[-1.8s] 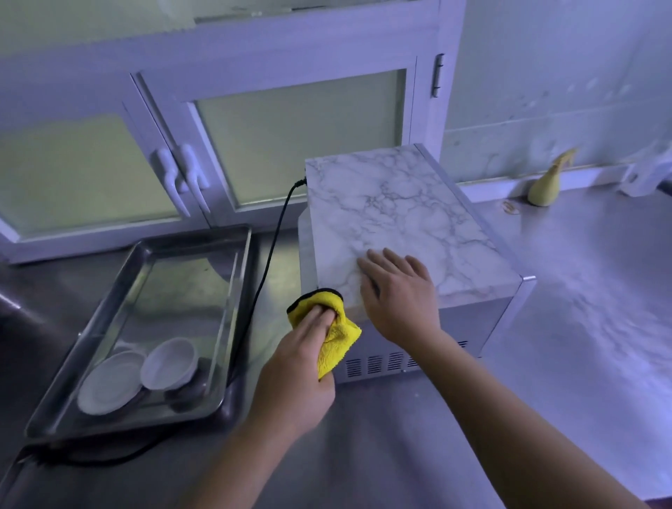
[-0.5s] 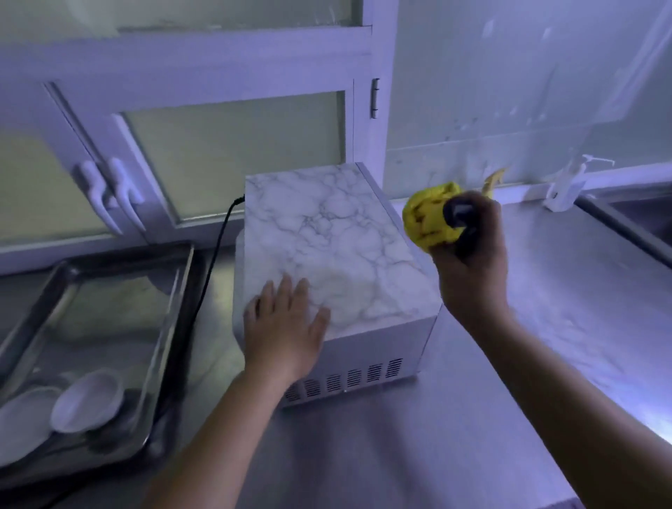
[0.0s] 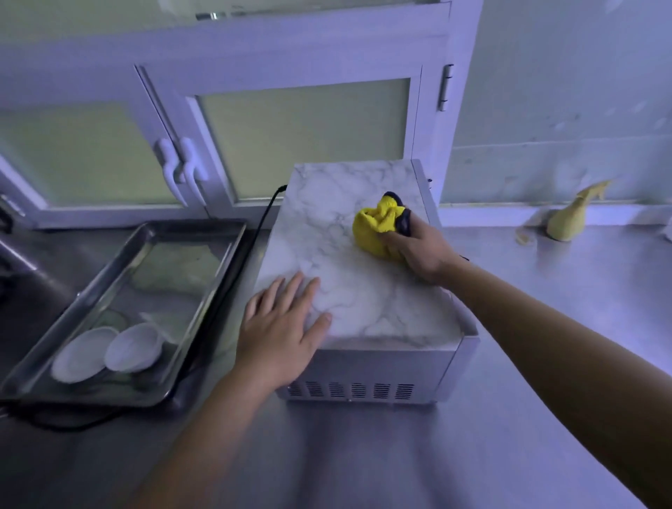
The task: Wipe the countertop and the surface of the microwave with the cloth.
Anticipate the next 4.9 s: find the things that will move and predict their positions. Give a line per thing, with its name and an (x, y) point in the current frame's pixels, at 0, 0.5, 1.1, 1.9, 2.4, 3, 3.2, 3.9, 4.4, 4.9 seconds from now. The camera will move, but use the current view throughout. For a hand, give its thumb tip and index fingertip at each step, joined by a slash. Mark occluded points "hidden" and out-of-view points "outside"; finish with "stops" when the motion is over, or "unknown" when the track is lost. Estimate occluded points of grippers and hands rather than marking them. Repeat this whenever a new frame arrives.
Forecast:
yellow cloth with black trim: (380, 226) (433, 385) (515, 470) (512, 450) stops
marble-topped microwave: (357, 268) (357, 268) (357, 268) (353, 266) (351, 278) (348, 288) (351, 292) (357, 295) (364, 293) (365, 298)
left hand: (325, 314)/(316, 275) (327, 318)/(327, 287) (340, 388)/(325, 345) (322, 293)/(321, 313) (318, 304)/(324, 318) (315, 306)/(300, 320) (312, 309)/(297, 324) (250, 282)/(258, 293) (255, 308)/(247, 297) (262, 376)/(236, 353)
right hand: (378, 232)/(380, 225) (452, 397)/(445, 385) (530, 469)/(529, 468) (410, 239)/(424, 218) (378, 179)/(394, 167) (382, 170)/(401, 166) (399, 174)/(422, 170) (481, 223)/(502, 222) (497, 243)/(519, 236) (513, 262)/(531, 264)

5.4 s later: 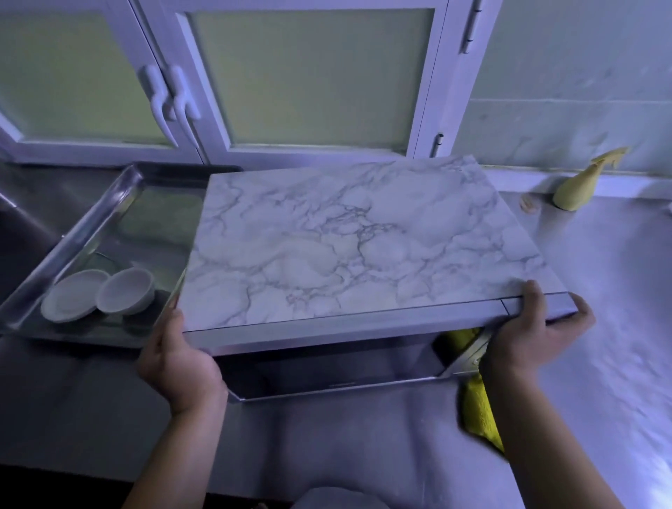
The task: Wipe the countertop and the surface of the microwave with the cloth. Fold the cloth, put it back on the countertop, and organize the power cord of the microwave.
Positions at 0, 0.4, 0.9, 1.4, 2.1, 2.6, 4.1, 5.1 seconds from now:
marble-topped microwave: (362, 268) (358, 241) (357, 215) (383, 219) (383, 219) (383, 219) (349, 203) (332, 194)
black power cord: (255, 180) (255, 180) (255, 180) (255, 180) (224, 267) (227, 269) (237, 305) (237, 305)
metal baking tray: (121, 250) (121, 250) (121, 250) (121, 250) (133, 257) (135, 252) (196, 287) (196, 287)
left hand: (179, 313)/(180, 303) (186, 237)/(194, 232) (209, 208)/(222, 215) (139, 385)/(149, 384) (73, 343)/(83, 340) (66, 339)/(73, 333) (263, 207)/(224, 221) (398, 412)/(391, 425)
right hand: (536, 285)/(561, 295) (507, 261)/(527, 273) (491, 225)/(515, 235) (295, 365)/(299, 356) (184, 348)/(198, 344) (201, 345)/(218, 337) (453, 219)/(478, 235) (520, 479)/(551, 464)

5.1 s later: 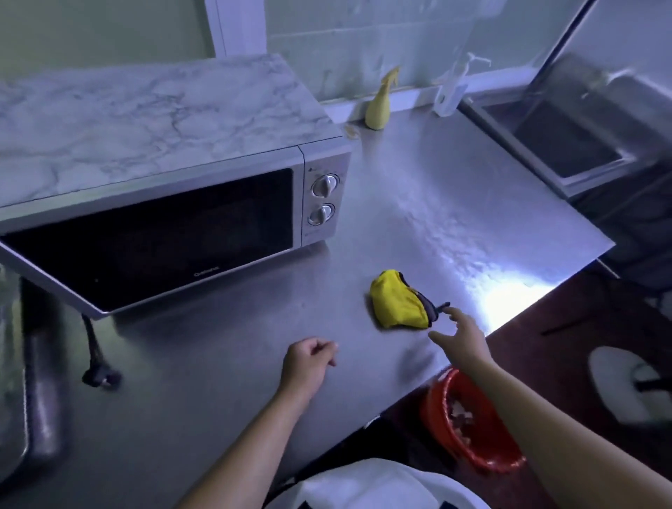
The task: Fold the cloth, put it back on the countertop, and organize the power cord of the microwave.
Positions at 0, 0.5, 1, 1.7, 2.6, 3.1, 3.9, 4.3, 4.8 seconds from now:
yellow cloth with black trim: (400, 301) (393, 302) (417, 312) (411, 328) (460, 295) (487, 286) (431, 279) (428, 248) (450, 276)
left hand: (334, 346)/(335, 359) (406, 328)/(387, 294) (416, 301)/(414, 285) (422, 339)/(407, 321) (456, 290)/(438, 217) (477, 287)/(473, 266) (402, 266)/(402, 252) (396, 218)/(404, 195) (429, 240)/(434, 220)
right hand: (429, 335)/(440, 313) (422, 313)/(428, 313) (462, 264)/(456, 276) (433, 325)/(422, 292) (510, 255)/(494, 233) (506, 255)/(503, 223) (491, 244)/(488, 226) (530, 216)/(529, 210) (563, 233)/(558, 225)

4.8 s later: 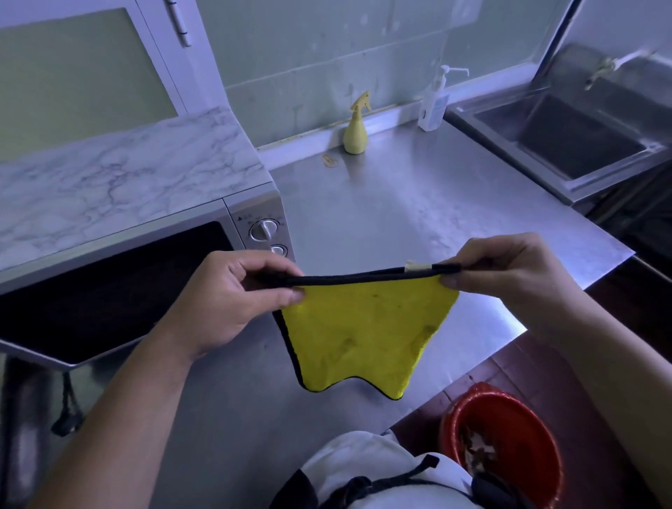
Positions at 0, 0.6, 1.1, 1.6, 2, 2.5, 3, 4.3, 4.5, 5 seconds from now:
yellow cloth with black trim: (362, 327) (368, 302) (367, 326) (368, 334) (371, 333) (370, 326) (431, 289) (404, 148) (401, 150) (403, 143)
left hand: (306, 300)/(305, 280) (350, 254)/(350, 248) (331, 350)/(336, 340) (366, 309)/(351, 287) (364, 307)/(346, 281) (340, 306)/(344, 294) (371, 251)/(379, 248) (393, 146)/(381, 136) (390, 163)/(384, 152) (361, 214)/(362, 199)
right hand: (451, 285)/(447, 275) (415, 255)/(414, 252) (408, 366)/(404, 352) (376, 309)/(384, 287) (386, 311)/(392, 289) (401, 300)/(407, 292) (482, 232)/(473, 235) (420, 131)/(423, 117) (390, 156)/(391, 143) (382, 152)/(388, 145)

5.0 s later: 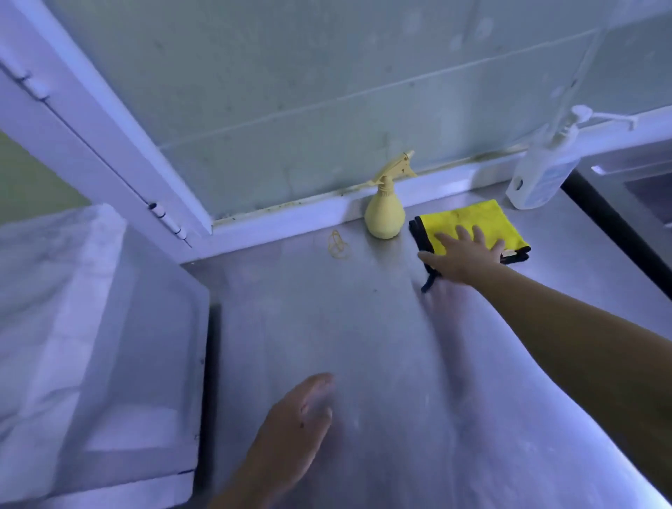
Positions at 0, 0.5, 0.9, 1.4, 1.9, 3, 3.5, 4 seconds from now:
tan rubber band: (338, 247) (338, 247) (338, 247) (338, 247) (338, 248) outside outside outside
left hand: (328, 411)/(336, 379) outside outside (115, 301)/(66, 249) (103, 306)/(54, 242) unknown
right hand: (420, 255)/(439, 235) (255, 428)/(250, 454) outside (324, 327)/(332, 315) (349, 255)/(349, 253) outside outside outside

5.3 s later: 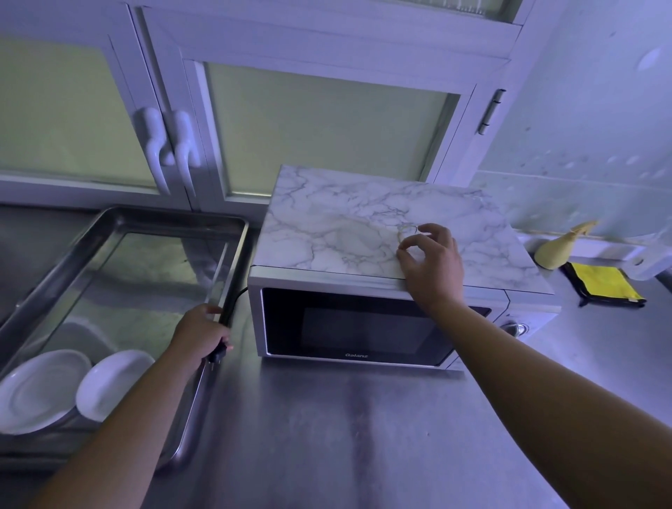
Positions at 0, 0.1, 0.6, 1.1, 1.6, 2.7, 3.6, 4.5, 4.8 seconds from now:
black power cord: (231, 310) (231, 307) (227, 269) (242, 296) (257, 223) (474, 123) (560, 194) (593, 261) (607, 312)
tan rubber band: (407, 234) (406, 243) (385, 246) stops
left hand: (218, 342)/(221, 316) (215, 337)/(220, 312) (211, 280)/(216, 268) (242, 288)/(242, 290) (250, 213)/(252, 214) (461, 138)/(474, 133) (430, 176)/(430, 178) (572, 285)/(577, 282) (585, 420)/(579, 420)
right hand: (399, 252)/(399, 253) (399, 252)/(400, 254) (402, 250)/(402, 241) (370, 254)/(376, 215) (368, 253)/(375, 212) (520, 150)/(465, 172) (614, 212)/(606, 202) (579, 340)/(578, 337) (614, 386)/(610, 382)

